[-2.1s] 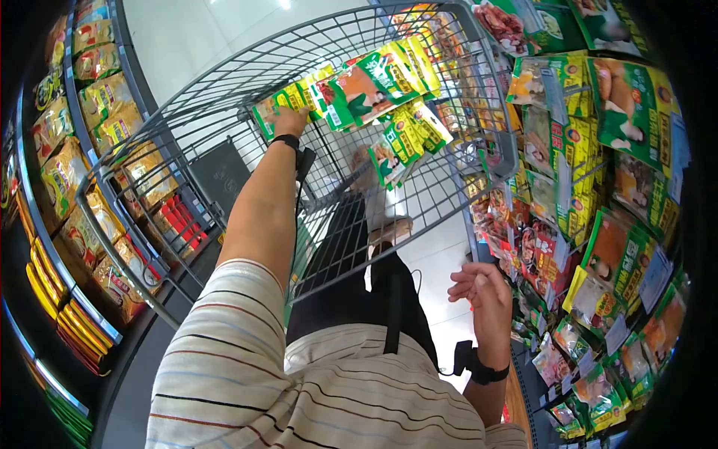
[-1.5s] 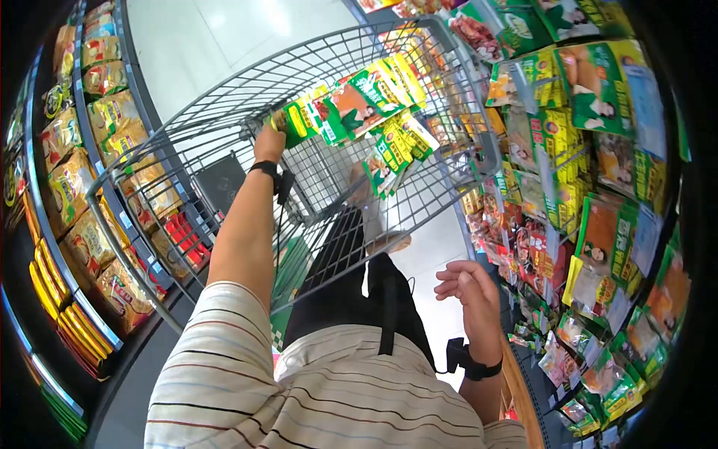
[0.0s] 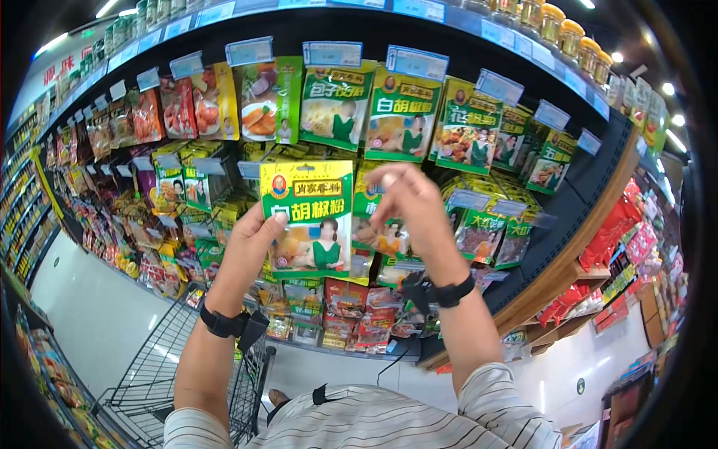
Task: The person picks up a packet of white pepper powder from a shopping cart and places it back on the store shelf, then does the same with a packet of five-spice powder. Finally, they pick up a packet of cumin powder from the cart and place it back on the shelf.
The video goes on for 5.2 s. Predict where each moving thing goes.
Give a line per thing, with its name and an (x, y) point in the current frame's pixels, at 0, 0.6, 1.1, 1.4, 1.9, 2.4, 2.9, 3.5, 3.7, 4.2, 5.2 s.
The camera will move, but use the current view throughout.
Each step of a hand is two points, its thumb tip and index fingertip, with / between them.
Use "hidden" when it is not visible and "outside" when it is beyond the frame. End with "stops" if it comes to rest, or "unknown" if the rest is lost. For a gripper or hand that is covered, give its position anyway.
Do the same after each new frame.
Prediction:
green-yellow white pepper packet: (306, 220) (378, 144) (407, 117) (404, 120) (406, 115) (403, 115) hidden hidden hidden hidden hidden
green-yellow white pepper packet: hidden hidden hidden hidden hidden hidden hidden (184, 373) (189, 376) (194, 381) (199, 384)
left hand: (284, 217)/(292, 203) (357, 131)/(365, 127) (394, 100)/(396, 100) (390, 103)/(391, 104) (385, 116)/(370, 124) (374, 110)/(363, 105) (175, 268)/(180, 273) (192, 373)/(183, 368) (197, 376)/(184, 366) (199, 378)/(188, 369) (195, 380)/(193, 385)
right hand: (389, 178)/(374, 178) (471, 69)/(447, 56) (469, 67)/(445, 57) (469, 71)/(445, 61) (458, 96)/(440, 88) (434, 118)/(419, 110) (298, 276)/(289, 281) (233, 318)/(233, 326) (233, 320)/(234, 328) (232, 326)/(233, 333) (243, 323)/(242, 331)

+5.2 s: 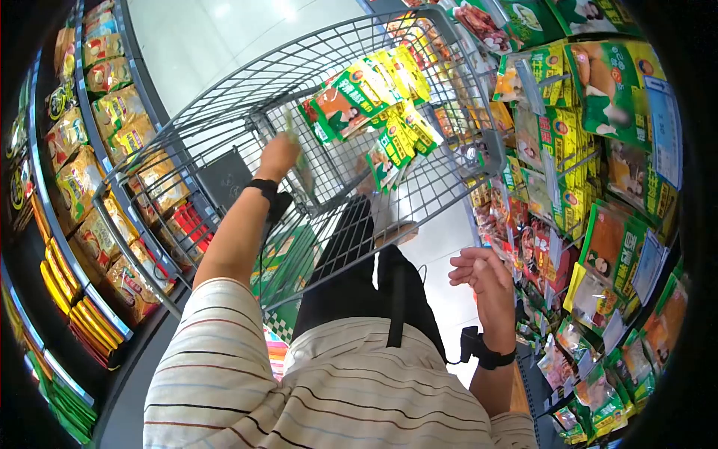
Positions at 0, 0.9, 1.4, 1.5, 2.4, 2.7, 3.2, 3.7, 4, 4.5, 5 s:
green-yellow white pepper packet: (297, 152) (324, 140) (323, 148) (321, 145) hidden hidden hidden hidden hidden hidden hidden
left hand: (297, 145)/(287, 144) (321, 151)/(305, 135) (317, 152)/(308, 143) (311, 147)/(304, 140) unknown
right hand: (480, 259)/(464, 255) (471, 272)/(456, 266) (464, 296)/(451, 290) (474, 318)/(462, 309) unknown

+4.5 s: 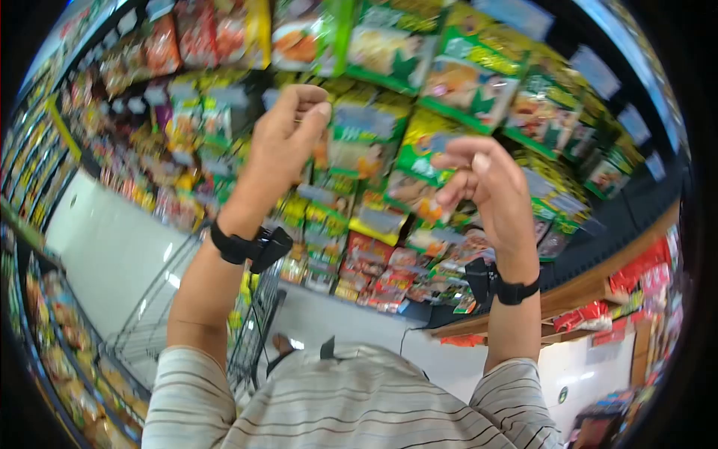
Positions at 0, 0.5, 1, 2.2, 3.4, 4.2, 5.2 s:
green-yellow white pepper packet: (220, 321) (220, 321) (221, 324) (222, 324) (334, 159) (484, 79) (484, 72)
blue price tag holder: (516, 16) (516, 16) (516, 16) (516, 16) (516, 16) outside (514, 11)
left hand: (323, 109)/(322, 97) (165, 277)/(167, 283) (213, 318)/(201, 320) (213, 319)/(211, 320) (303, 147)/(312, 142) (470, 53)/(467, 61) (459, 67)/(441, 55)
right hand: (481, 157)/(451, 147) (291, 259)/(287, 266) (262, 274)/(261, 283) (288, 300)/(285, 305) (558, 148)/(537, 125) (603, 49)/(569, 24) (520, 85)/(506, 59)

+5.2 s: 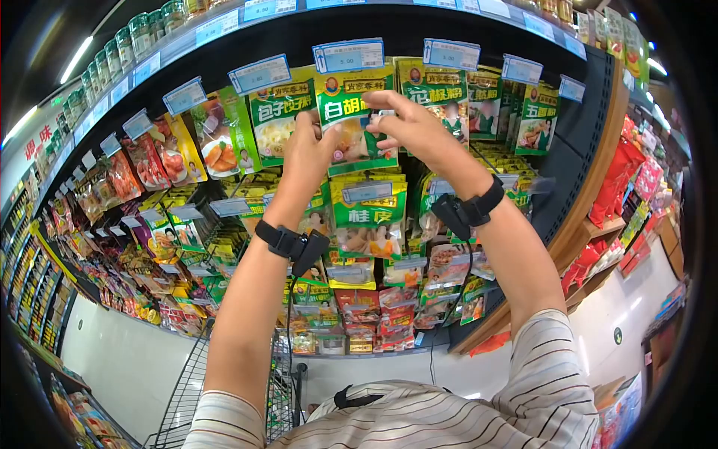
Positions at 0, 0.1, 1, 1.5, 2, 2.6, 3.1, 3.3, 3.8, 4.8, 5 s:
green-yellow white pepper packet: (263, 408) (263, 408) (263, 408) (263, 408) (263, 408) (263, 408) (263, 408) (263, 408) (260, 405) (244, 401) (216, 375)
left hand: (335, 127)/(322, 122) (336, 126)/(321, 120) (332, 135)/(313, 124) (340, 114)/(321, 103) (333, 114)/(313, 97) (247, 209)/(241, 190) (173, 365)/(178, 369) (199, 392)/(204, 398) (258, 404)/(253, 407) (241, 403)/(241, 403) (211, 380)/(211, 376)
right hand: (377, 118)/(367, 99) (373, 119)/(366, 95) (395, 124)/(384, 110) (394, 93)/(384, 85) (396, 100)/(387, 91) (387, 166)/(369, 159) (282, 323)/(280, 329) (265, 338)/(264, 343) (263, 355)/(265, 361) (282, 359)/(282, 365) (290, 351)/(287, 356)

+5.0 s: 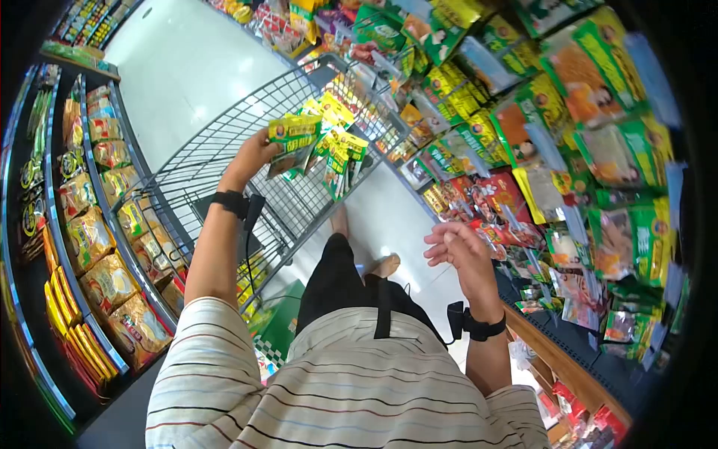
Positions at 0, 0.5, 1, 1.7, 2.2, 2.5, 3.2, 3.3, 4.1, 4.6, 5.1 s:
green-yellow white pepper packet: (292, 144) (572, 304) hidden hidden hidden hidden hidden hidden hidden hidden hidden
left hand: (278, 146)/(280, 137) (542, 242)/(548, 189) unknown
right hand: (449, 235)/(436, 230) (588, 321)/(604, 286) unknown

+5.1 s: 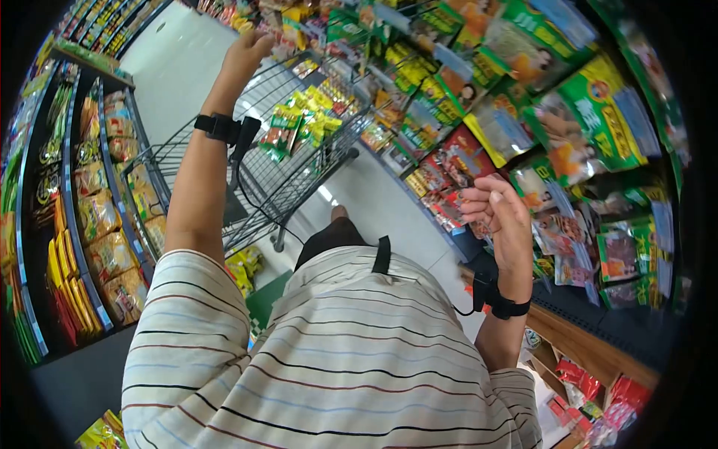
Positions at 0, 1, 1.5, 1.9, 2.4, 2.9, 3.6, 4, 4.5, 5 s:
green-yellow spice packet: hidden (297, 110) (297, 110) (296, 99) (282, 105) (277, 91) stops
green-yellow spice packet: hidden (303, 91) (303, 91) (303, 91) (303, 91) (307, 92) (290, 111) (298, 99) (297, 108) (297, 108)
left hand: (271, 37)/(271, 39) (281, 131)/(276, 127) (289, 121)/(278, 108) (308, 115)/(312, 95) (295, 122)/(297, 109) (316, 109)/(322, 93) (296, 115)/(297, 106) (298, 107)/(300, 93) (309, 126)/(317, 119) (309, 125)/(309, 123)
right hand: (494, 192)/(477, 184) (369, 124)/(364, 132) (359, 129)/(354, 137) unknown

